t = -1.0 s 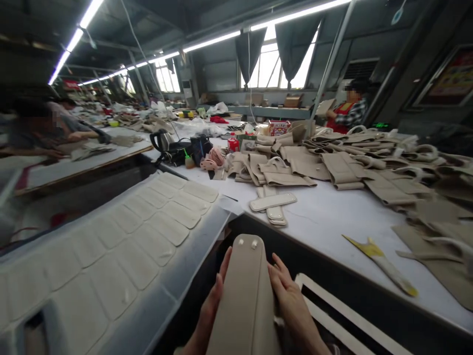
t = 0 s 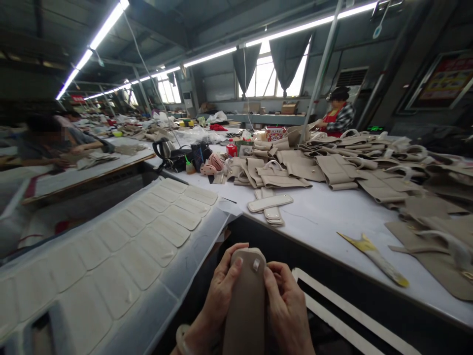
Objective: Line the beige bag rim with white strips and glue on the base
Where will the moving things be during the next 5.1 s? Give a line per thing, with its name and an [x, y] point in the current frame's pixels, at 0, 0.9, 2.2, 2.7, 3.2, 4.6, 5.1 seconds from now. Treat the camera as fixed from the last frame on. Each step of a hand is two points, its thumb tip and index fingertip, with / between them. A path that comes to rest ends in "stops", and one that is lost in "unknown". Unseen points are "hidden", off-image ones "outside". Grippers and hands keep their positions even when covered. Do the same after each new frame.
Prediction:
beige bag with studded base: [245, 306] [255, 305] [244, 311] [238, 322] hidden outside hidden
left hand: [240, 257]/[246, 246] [248, 262]/[252, 254] [235, 332]/[232, 303] [224, 331]/[199, 278] unknown
right hand: [265, 271]/[260, 273] [269, 272]/[271, 278] unknown

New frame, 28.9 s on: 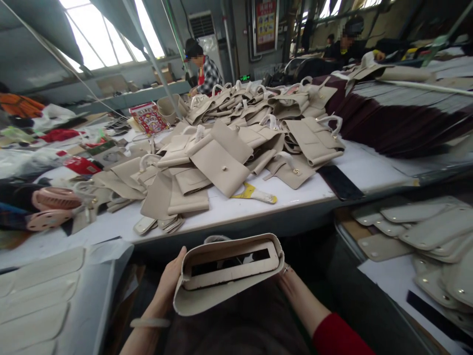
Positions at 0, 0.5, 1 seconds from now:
left hand: [193, 247]/[191, 261] [197, 249]/[198, 254] [195, 248]/[197, 261]

